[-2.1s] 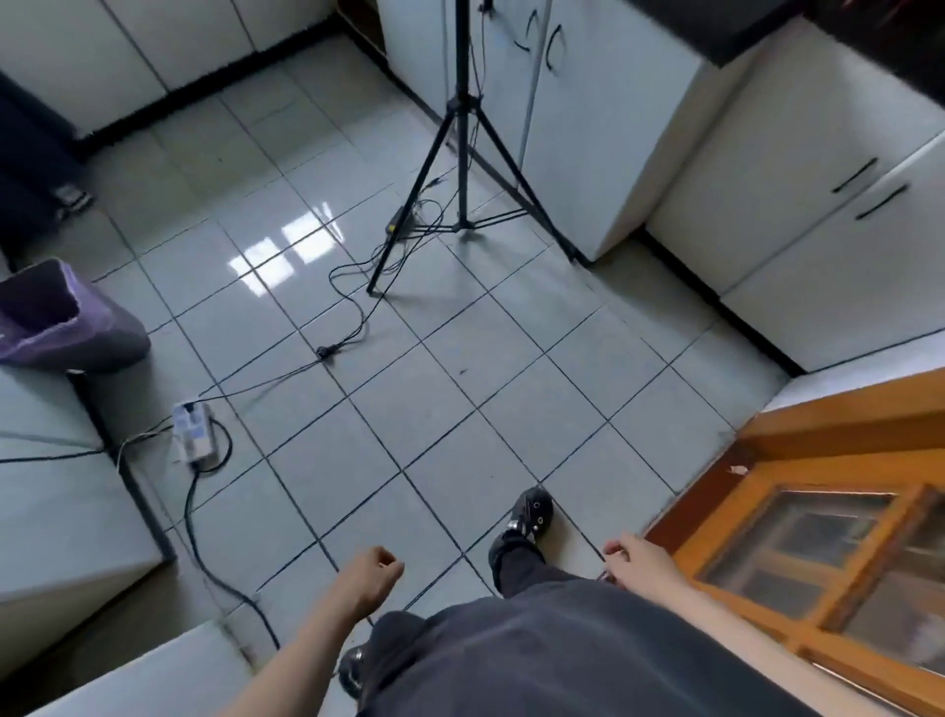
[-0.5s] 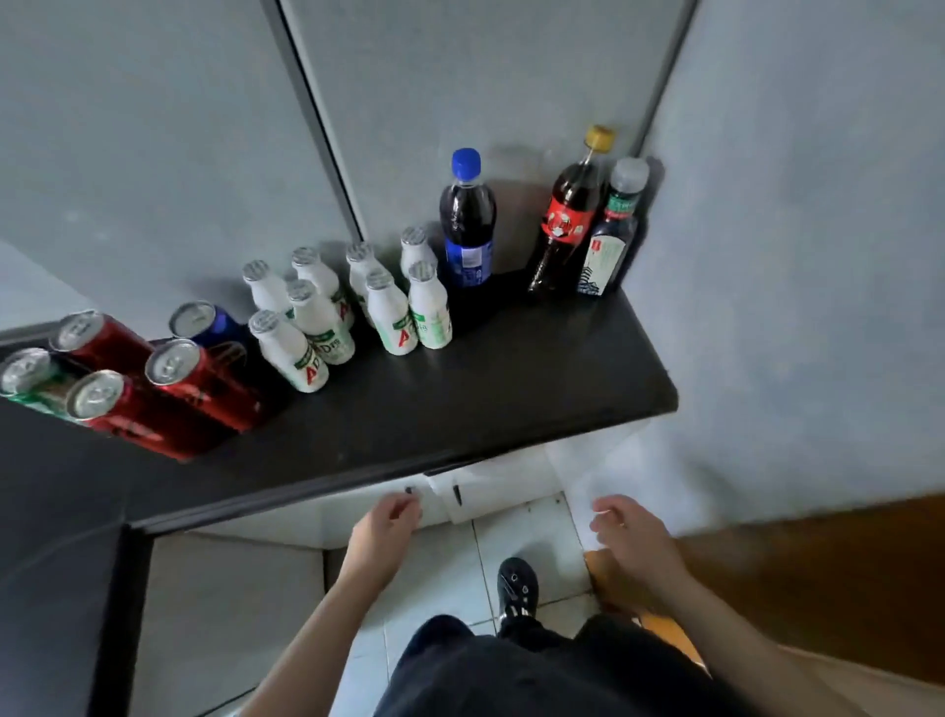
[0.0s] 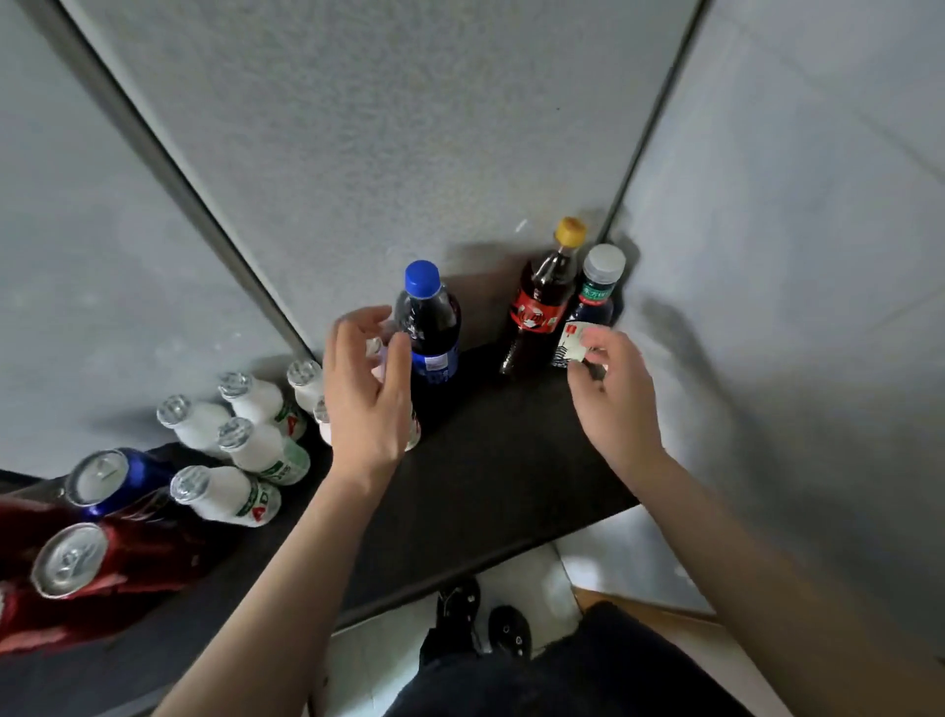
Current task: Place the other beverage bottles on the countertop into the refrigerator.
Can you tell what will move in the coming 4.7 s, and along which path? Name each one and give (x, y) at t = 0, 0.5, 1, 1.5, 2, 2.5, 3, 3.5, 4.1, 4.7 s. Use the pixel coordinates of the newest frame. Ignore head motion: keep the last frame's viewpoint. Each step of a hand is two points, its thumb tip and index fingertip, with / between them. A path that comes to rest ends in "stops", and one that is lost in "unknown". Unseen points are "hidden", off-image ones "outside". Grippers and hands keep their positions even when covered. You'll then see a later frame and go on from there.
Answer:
Pepsi bottle with blue cap: (430, 325) (435, 321) (432, 329) (459, 357) (611, 557) outside hidden hidden hidden hidden
cola bottle with yellow cap and red label: (539, 300) (525, 306) (526, 329) (551, 391) (704, 666) outside hidden hidden hidden hidden
left hand: (395, 334)/(395, 321) (429, 295)/(424, 258) (436, 296)/(422, 296) (450, 299)/(463, 295) (661, 493)/(674, 494) outside unknown
right hand: (575, 363)/(582, 333) (534, 259)/(558, 221) (531, 298)/(537, 292) (582, 335)/(576, 339) (801, 643)/(787, 624) unknown

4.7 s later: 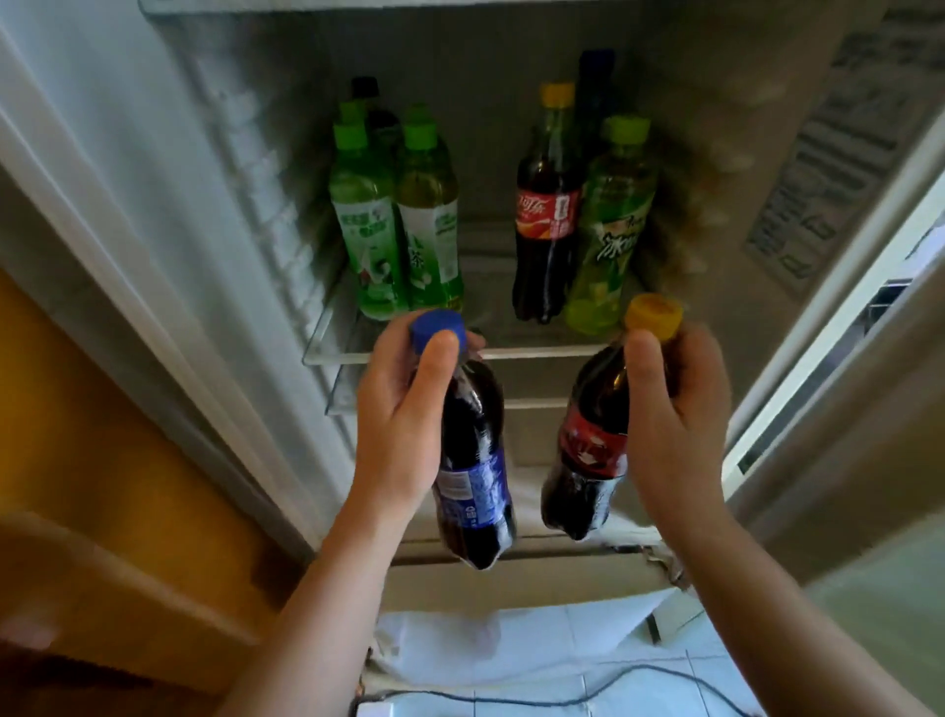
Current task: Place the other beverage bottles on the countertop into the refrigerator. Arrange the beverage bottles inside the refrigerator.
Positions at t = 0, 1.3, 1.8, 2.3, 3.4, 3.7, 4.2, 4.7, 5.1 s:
Pepsi bottle with blue cap: (467, 444) (539, 209) (543, 220) (554, 198) (548, 201) (543, 202) hidden hidden hidden
cola bottle with yellow cap and red label: (598, 426) (620, 226) (620, 232) (617, 211) (676, 211) (673, 209) (673, 209) hidden hidden
left hand: (448, 333)/(471, 327) (560, 206)/(497, 142) (558, 308)/(514, 219) (567, 282)/(519, 205) (530, 299)/(508, 252) (534, 326)/(519, 291) (682, 654)/(694, 637) outside unknown
right hand: (637, 333)/(633, 343) (643, 135)/(637, 127) (567, 297)/(637, 225) (571, 263)/(625, 201) (609, 308)/(679, 260) (621, 357)/(677, 318) outside unknown

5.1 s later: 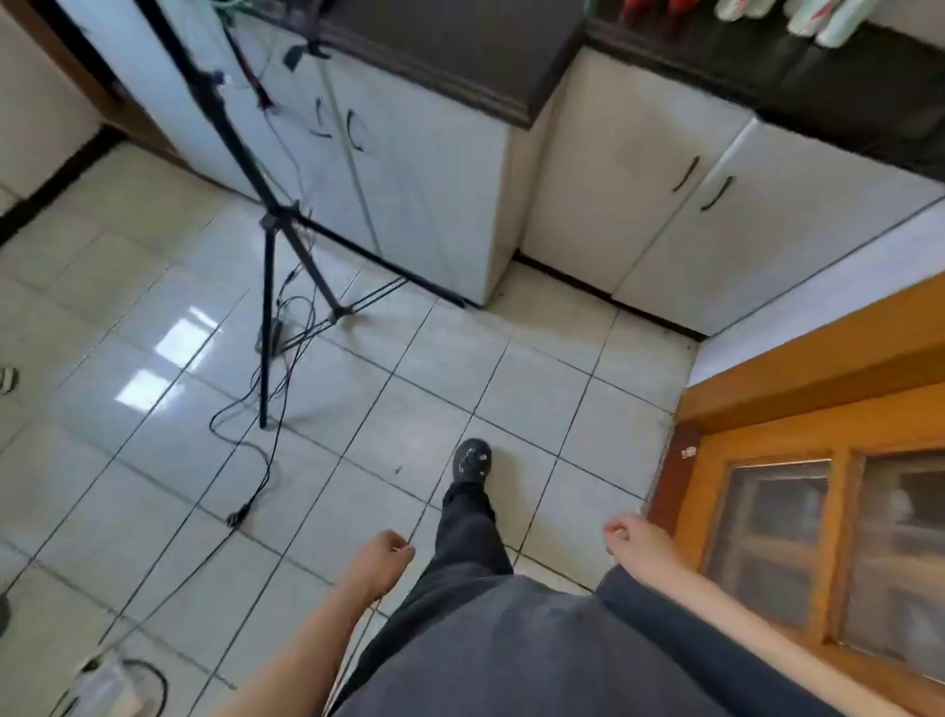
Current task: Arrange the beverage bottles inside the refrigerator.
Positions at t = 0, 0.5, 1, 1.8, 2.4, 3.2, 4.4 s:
small white milk drink bottle: (845, 21) (845, 21) (845, 21) (845, 21) (866, 26) outside outside
left hand: (410, 547)/(406, 551) (522, 286)/(513, 289) (616, 238)/(599, 252) outside outside outside outside
right hand: (608, 530)/(599, 534) (699, 457)/(692, 458) (773, 329)/(763, 334) (933, 134)/(926, 136) outside outside outside

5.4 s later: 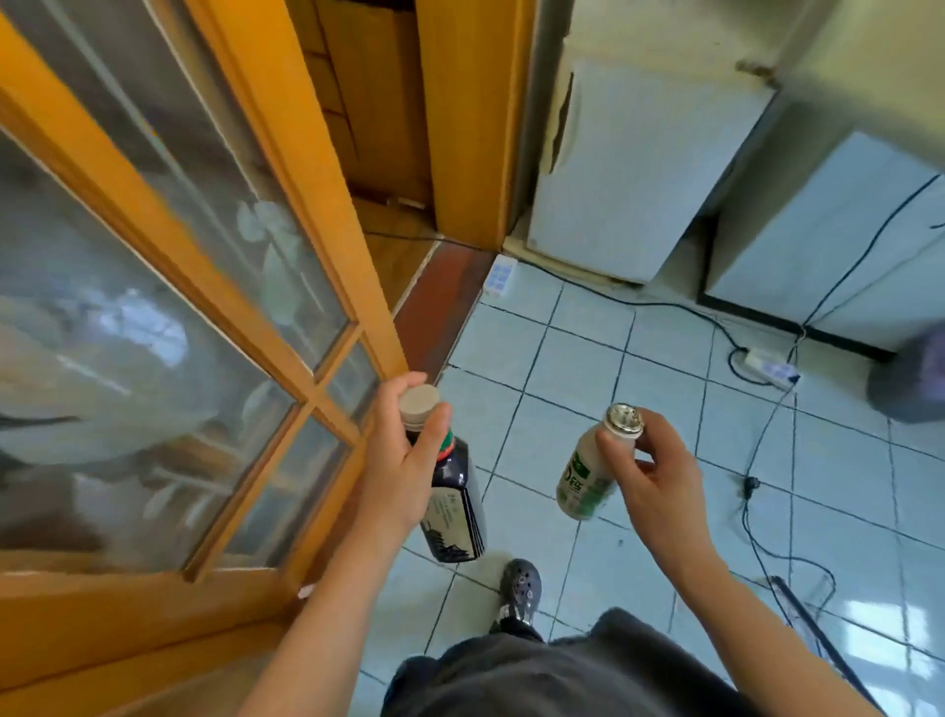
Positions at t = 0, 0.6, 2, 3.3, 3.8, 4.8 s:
dark square tea bottle with grey cap: (444, 485) (593, 218) outside outside outside outside
small white milk drink bottle: (595, 466) (727, 222) outside outside hidden hidden
left hand: (447, 406)/(431, 379) (620, 153)/(618, 129) outside outside outside outside
right hand: (603, 434)/(608, 419) (732, 221)/(742, 204) outside outside outside outside

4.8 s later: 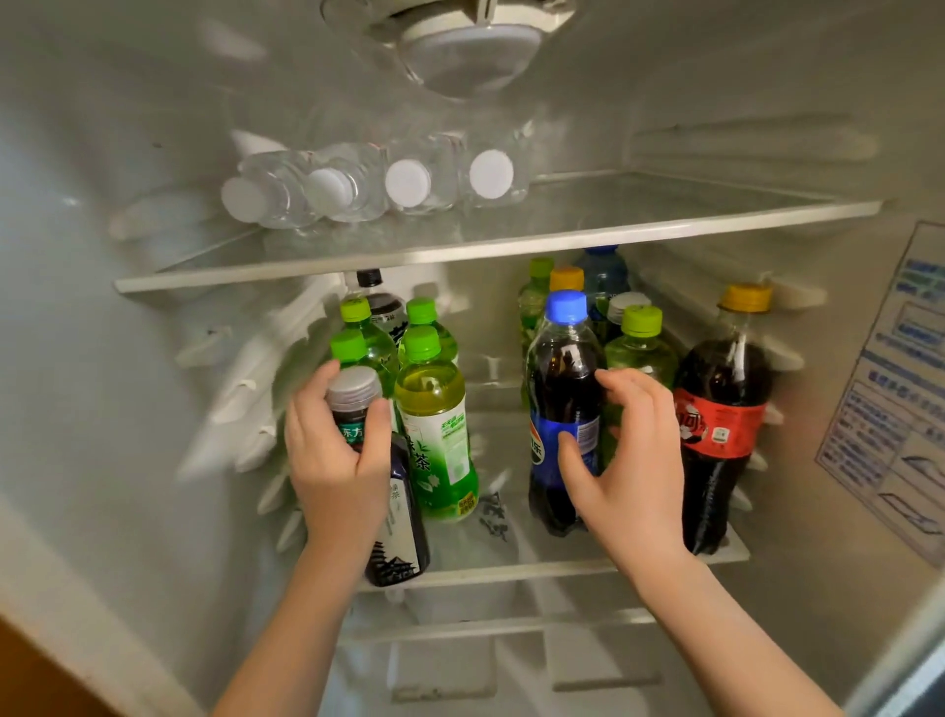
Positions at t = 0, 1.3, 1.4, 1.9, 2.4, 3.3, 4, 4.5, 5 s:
Pepsi bottle with blue cap: (565, 414) (520, 413) (524, 415) (524, 408) (508, 357) (486, 343) (478, 340) stops
iced green tea bottle with lime cap: (536, 318) (536, 318) (536, 318) (536, 318) (536, 318) (536, 318) (536, 318) (517, 342) (495, 391)
left hand: (375, 399)/(339, 363) (533, 364)/(507, 284) (540, 365)/(512, 286) (512, 377)/(519, 302) (512, 329)/(492, 276) (495, 311)/(472, 271) unknown
right hand: (570, 438)/(597, 373) (667, 490)/(739, 421) (669, 492)/(741, 424) (654, 407)/(666, 354) (635, 383)/(624, 351) (602, 372)/(602, 346) (597, 372)/(595, 359) (595, 381)/(590, 368) (592, 387)/(592, 374)

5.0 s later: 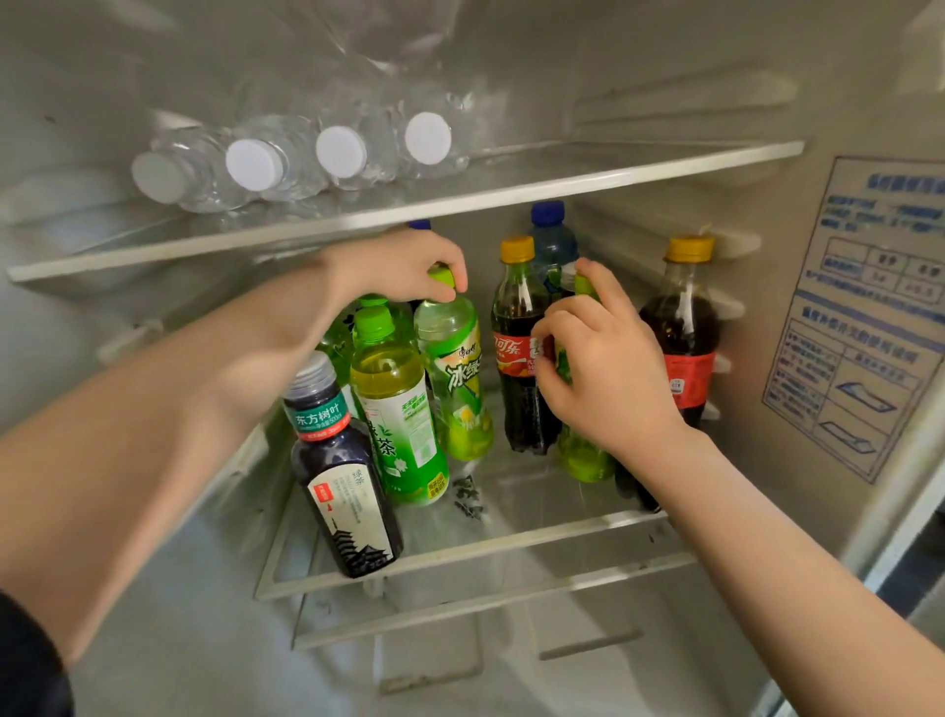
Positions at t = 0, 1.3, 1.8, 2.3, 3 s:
iced green tea bottle with lime cap: (453, 367) (463, 389) stops
cola bottle with yellow cap and red label: (521, 347) (515, 345) (475, 321) (440, 298) (440, 298)
green tea bottle with green cap and pale label: hidden (550, 304) (550, 304) (550, 304) (570, 339)
left hand: (453, 295)/(462, 290) (512, 267)/(520, 234) unknown
right hand: (548, 351)/(547, 339) (632, 379)/(695, 319) (630, 384)/(695, 326) stops

